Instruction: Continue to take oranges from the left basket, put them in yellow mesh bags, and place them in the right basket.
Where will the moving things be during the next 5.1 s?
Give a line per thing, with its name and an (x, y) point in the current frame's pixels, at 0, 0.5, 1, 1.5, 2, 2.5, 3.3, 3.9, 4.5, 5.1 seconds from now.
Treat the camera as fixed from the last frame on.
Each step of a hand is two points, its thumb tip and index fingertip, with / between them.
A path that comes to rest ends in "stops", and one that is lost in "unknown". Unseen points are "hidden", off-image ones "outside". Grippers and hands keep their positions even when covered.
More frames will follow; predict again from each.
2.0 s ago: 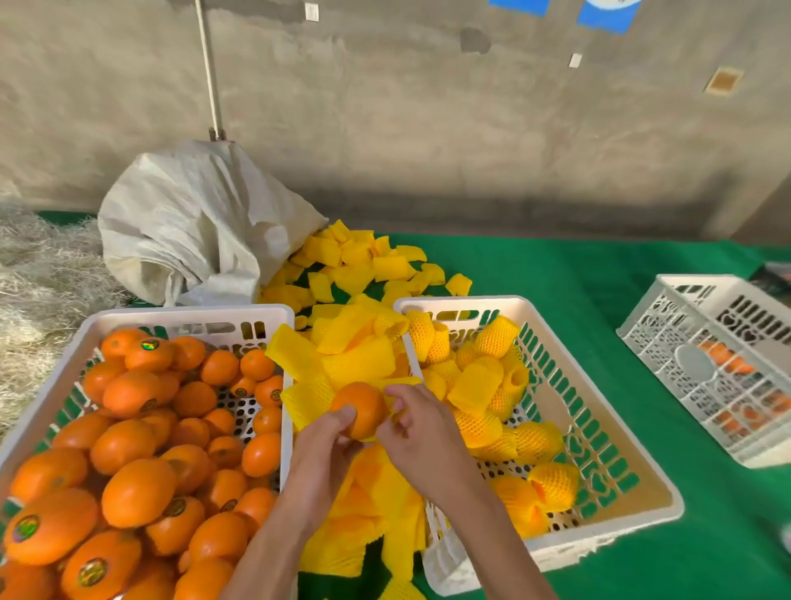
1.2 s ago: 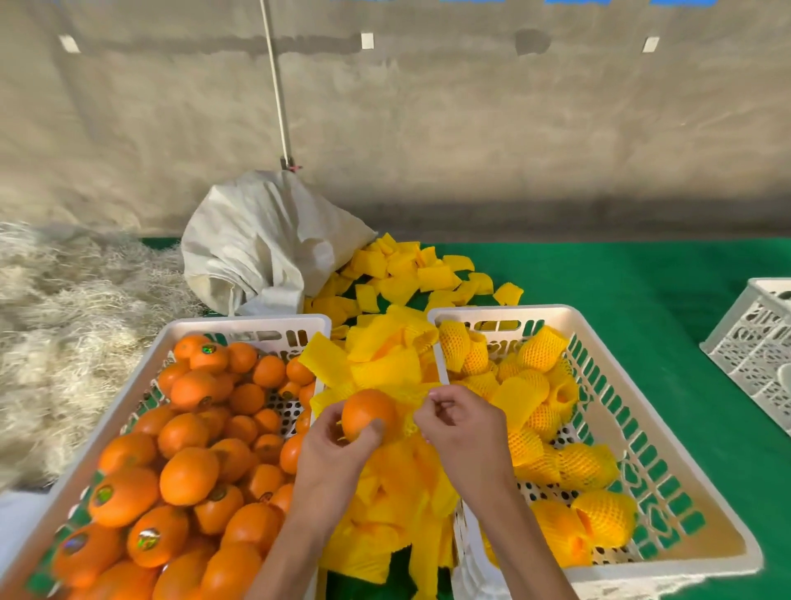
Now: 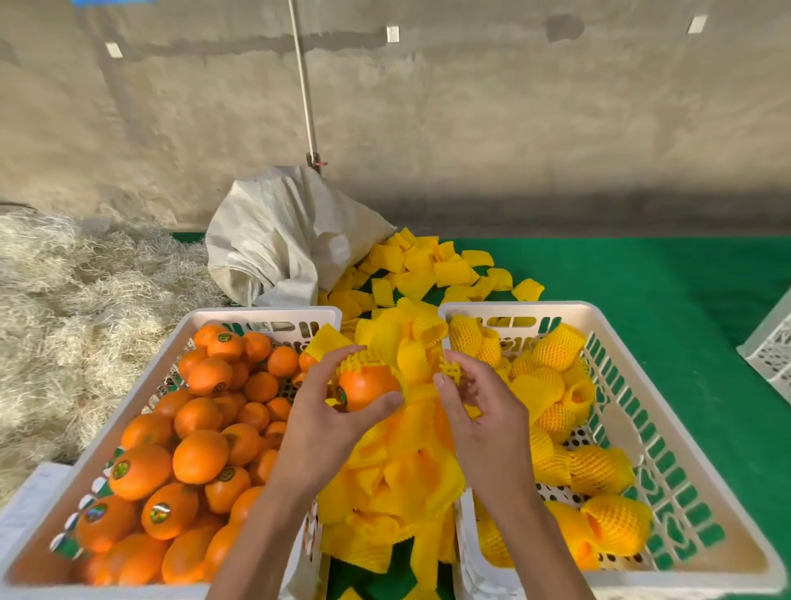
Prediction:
orange with sticker: (367, 387) (353, 394) (360, 416) (358, 406) (354, 403) (471, 388) (574, 479) stops
yellow foam net sleeve: (366, 364) (362, 358) (368, 391) (360, 383) (355, 380) (479, 373) (579, 477) stops
orange: (250, 507) (250, 507) (250, 507) (250, 507) (250, 507) (250, 507) (255, 506) (259, 506) (323, 411) (387, 426)
yellow foam net sleeve: hidden hidden hidden hidden hidden hidden hidden (427, 418) (416, 406) (434, 397)
left hand: (399, 396)/(364, 344) (369, 393)/(345, 353) (368, 423)/(344, 400) (363, 402)/(355, 375) (371, 398)/(320, 371) (473, 416)/(448, 360) (267, 464)/(264, 438) (278, 521)/(266, 474) (311, 410)/(326, 400) (359, 413)/(381, 408)
right hand: (443, 377)/(442, 352) (393, 395)/(394, 368) (386, 407)/(381, 397) (372, 406)/(376, 371) (381, 411)/(379, 391) (463, 381)/(490, 352) (407, 433)/(418, 412) (406, 415)/(406, 419) (390, 401)/(398, 404) (404, 421)/(389, 402)

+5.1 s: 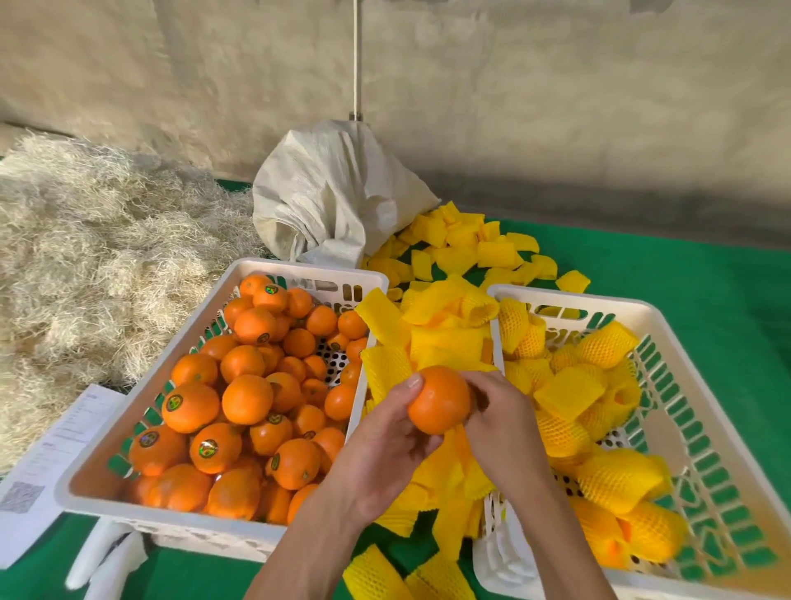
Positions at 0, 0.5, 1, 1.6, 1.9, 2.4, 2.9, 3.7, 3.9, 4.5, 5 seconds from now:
orange: (439, 400) (422, 416) (401, 402) (412, 396) (408, 381) (531, 430) (558, 500) stops
yellow foam net sleeve: (476, 377) (439, 374) (419, 374) (419, 371) (419, 366) (540, 369) (558, 497) stops
orange with sticker: (297, 463) (297, 463) (297, 463) (297, 463) (297, 463) (297, 463) (297, 463) (310, 412) (341, 384) (396, 393) (364, 375)
yellow foam net sleeve: hidden hidden hidden hidden hidden hidden hidden (395, 395) (406, 385) (425, 375) (382, 363)
left hand: (426, 384)/(437, 382) (444, 388)/(410, 397) (404, 370)/(403, 391) (430, 388)/(400, 379) (425, 379)/(386, 353) (529, 389)/(532, 390) (401, 379)/(407, 366) (334, 420)/(313, 384) (362, 386)/(357, 369) (392, 377)/(405, 372) (382, 351)/(369, 388)
right hand: (458, 398)/(445, 377) (446, 373)/(447, 368) (428, 400)/(439, 398) (452, 392)/(450, 376) (447, 402)/(450, 391) (534, 403)/(532, 388) (470, 412)/(472, 388) (386, 400)/(387, 390) (400, 384)/(406, 387) (417, 384)/(414, 376) (392, 389)/(394, 386)

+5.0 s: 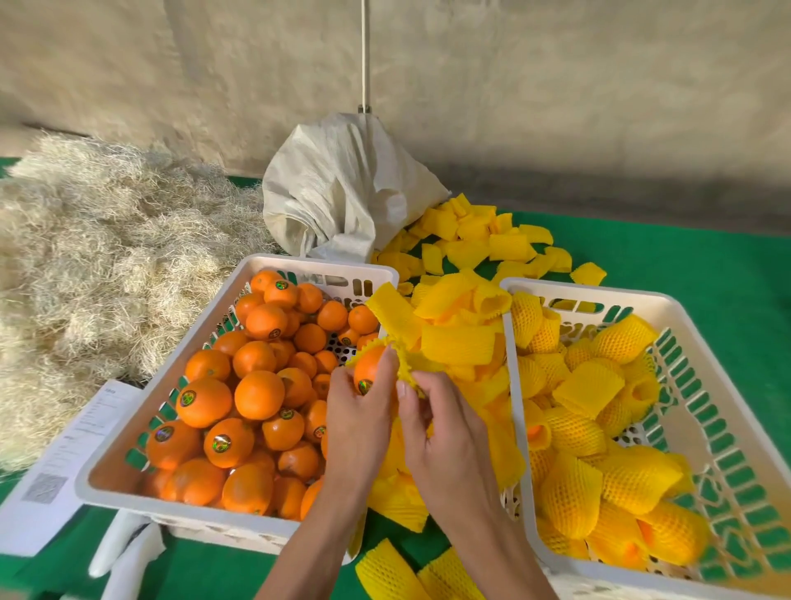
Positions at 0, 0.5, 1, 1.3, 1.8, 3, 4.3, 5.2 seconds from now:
orange with sticker: (374, 371) (428, 366) (534, 421) (598, 455) stops
yellow foam net sleeve: (393, 359) (448, 358) (537, 418) (598, 459) stops
large orange with sticker: (260, 395) (260, 395) (260, 395) (260, 395) (252, 390) (408, 371) (408, 382) (409, 399)
yellow foam net sleeve: hidden hidden hidden hidden (457, 340) (445, 360) (447, 386) (444, 381)
left hand: (392, 347)/(380, 384) (433, 362)/(431, 365) (526, 390)/(534, 401) (429, 376)/(436, 370) (276, 406)/(266, 368) (405, 368)/(419, 362) (394, 357)/(408, 358) (425, 411)/(405, 368)
right hand: (403, 386)/(405, 383) (437, 389)/(443, 387) (502, 383)/(500, 381) (464, 379)/(468, 367) (458, 352)/(489, 330) (417, 381)/(439, 319) (414, 402)/(432, 364) (442, 383)/(438, 371)

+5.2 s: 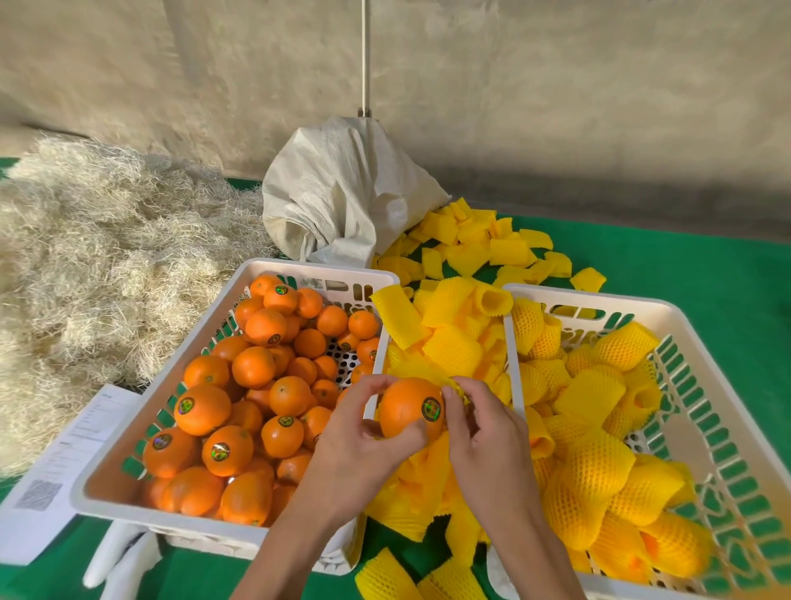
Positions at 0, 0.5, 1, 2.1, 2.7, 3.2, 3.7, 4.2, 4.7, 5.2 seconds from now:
large orange with sticker: (412, 409) (407, 421) (410, 395) (412, 399) (437, 386) (451, 400) (443, 355) (525, 385) (547, 397) (543, 395)
yellow foam net sleeve: (447, 391) (415, 380) (417, 351) (428, 372) (439, 358) (448, 371) (436, 343) (510, 377) (534, 389) (540, 389)
left hand: (428, 423)/(408, 378) (441, 439)/(398, 397) (429, 393)/(406, 348) (415, 368)/(412, 374) (439, 375)/(436, 355) (472, 414)/(435, 379) (484, 357)/(415, 339) (567, 414)/(512, 372) (613, 435)/(563, 379) (617, 425)/(579, 369)
right hand: (445, 393)/(441, 380) (443, 404)/(435, 385) (452, 394)/(440, 365) (438, 406)/(439, 381) (476, 385)/(471, 362) (488, 398)/(481, 367) (494, 391)/(491, 373) (572, 418)/(571, 379) (628, 450)/(621, 419) (635, 433)/(628, 405)

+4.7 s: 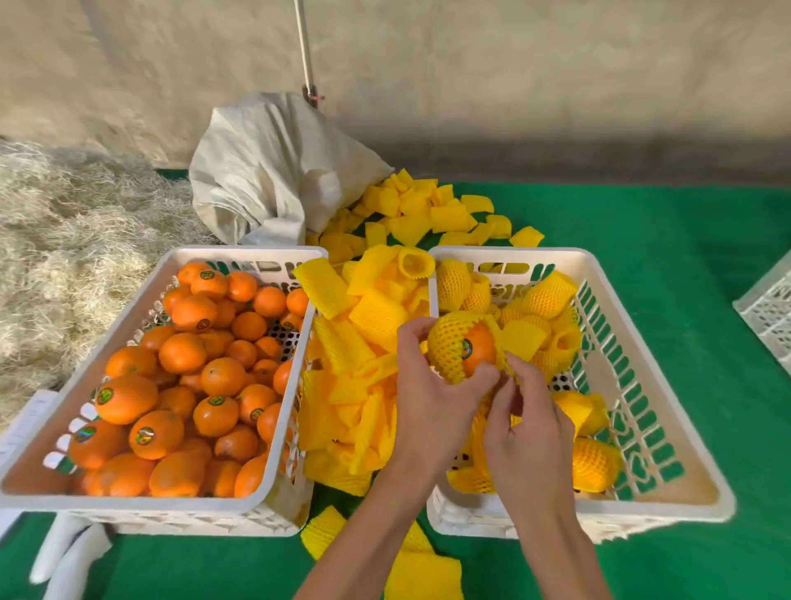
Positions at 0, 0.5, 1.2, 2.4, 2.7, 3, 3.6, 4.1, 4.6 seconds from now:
large orange with sticker: (467, 348) (466, 347) (503, 336) stops
yellow foam net sleeve: (459, 343) (464, 342) (509, 337) stops
orange: hidden hidden hidden (233, 335) (261, 356) (263, 373) (255, 392) (242, 366) (296, 354)
yellow foam net sleeve: hidden hidden hidden (330, 320) (339, 329) (330, 344) (310, 376) (244, 344) (301, 335)
left hand: (492, 368)/(447, 323) (495, 359)/(463, 312) (285, 355)/(281, 336) (229, 347)/(238, 305) (240, 355)/(294, 346) (234, 366)/(296, 340) (242, 373)/(278, 369) (247, 339)/(241, 390) (301, 370)/(291, 379)
right hand: (501, 379)/(503, 354) (511, 364)/(508, 340) (409, 383)/(407, 356) (324, 314)/(338, 309) (325, 342)/(337, 316) (320, 355)/(331, 328) (299, 352)/(314, 377) (251, 368)/(261, 334) (321, 373)/(323, 348)

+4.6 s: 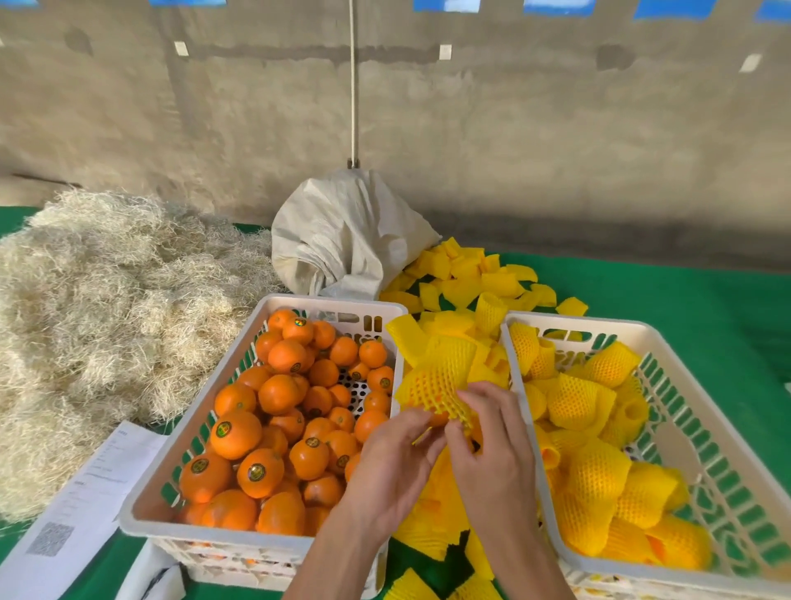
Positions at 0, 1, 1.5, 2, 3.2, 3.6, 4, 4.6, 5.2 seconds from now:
orange: (435, 398) (575, 430) (638, 463) hidden hidden hidden hidden hidden hidden
yellow foam net sleeve: (440, 381) (561, 434) (629, 456) hidden hidden hidden hidden hidden hidden
small orange: hidden hidden hidden hidden (346, 391) (432, 376) (465, 395) (422, 406) (428, 424)
yellow foam net sleeve: hidden hidden hidden hidden (434, 377) (477, 370) (506, 381) (474, 414) (467, 410)
left hand: (438, 414)/(438, 421) (581, 461)/(570, 397) (644, 483)/(623, 434) (488, 419)/(474, 382) (371, 397)/(342, 362) (434, 373)/(432, 355) (446, 377)/(465, 388) (461, 408)/(436, 392) (444, 402)/(447, 396)
right hand: (456, 418)/(458, 395) (611, 423)/(590, 445) (681, 455)/(674, 448) (548, 427)/(547, 416) (423, 393)/(441, 374) (469, 389)/(482, 375) (498, 400)/(515, 359) (493, 405)/(487, 413) (494, 414)/(478, 399)

